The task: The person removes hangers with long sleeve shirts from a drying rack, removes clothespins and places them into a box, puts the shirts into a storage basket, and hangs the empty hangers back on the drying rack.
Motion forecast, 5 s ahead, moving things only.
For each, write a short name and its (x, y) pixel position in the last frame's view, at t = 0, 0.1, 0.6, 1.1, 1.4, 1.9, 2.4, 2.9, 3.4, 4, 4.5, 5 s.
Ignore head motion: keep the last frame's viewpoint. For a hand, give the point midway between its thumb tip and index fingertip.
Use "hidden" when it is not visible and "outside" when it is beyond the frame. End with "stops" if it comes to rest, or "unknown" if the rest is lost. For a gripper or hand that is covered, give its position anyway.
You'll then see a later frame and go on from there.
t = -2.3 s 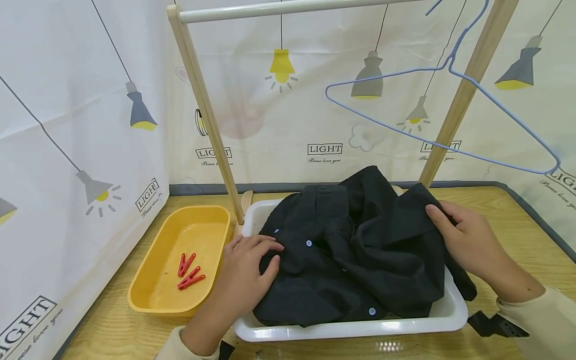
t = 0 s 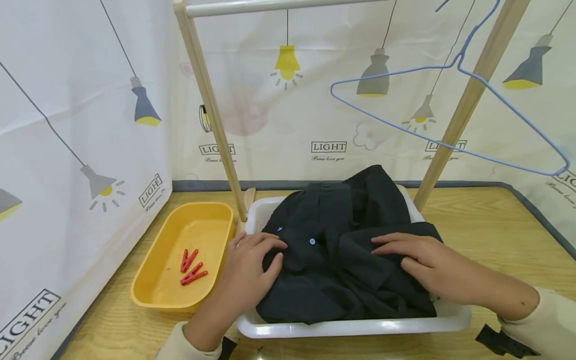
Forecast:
right hand: (380, 250) (387, 247) (413, 229) (420, 246) (431, 249) (429, 227) (400, 221) (379, 241) (364, 267) (363, 280) (364, 288) (374, 253)

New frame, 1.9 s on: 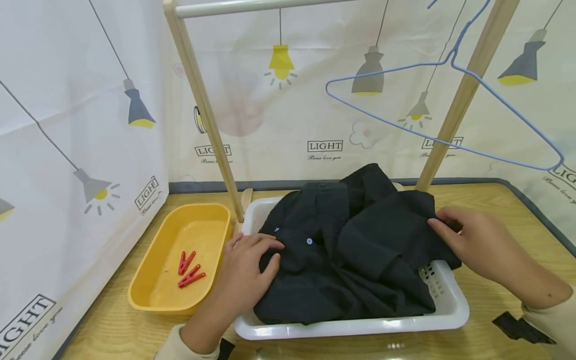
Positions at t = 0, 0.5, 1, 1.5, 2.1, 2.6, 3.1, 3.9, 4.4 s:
black long sleeve shirt: (345, 253) (341, 253) (338, 253) stops
right hand: (426, 226) (397, 220) (376, 240) (361, 266) (361, 279) (361, 287) (371, 252) (337, 190) (338, 195)

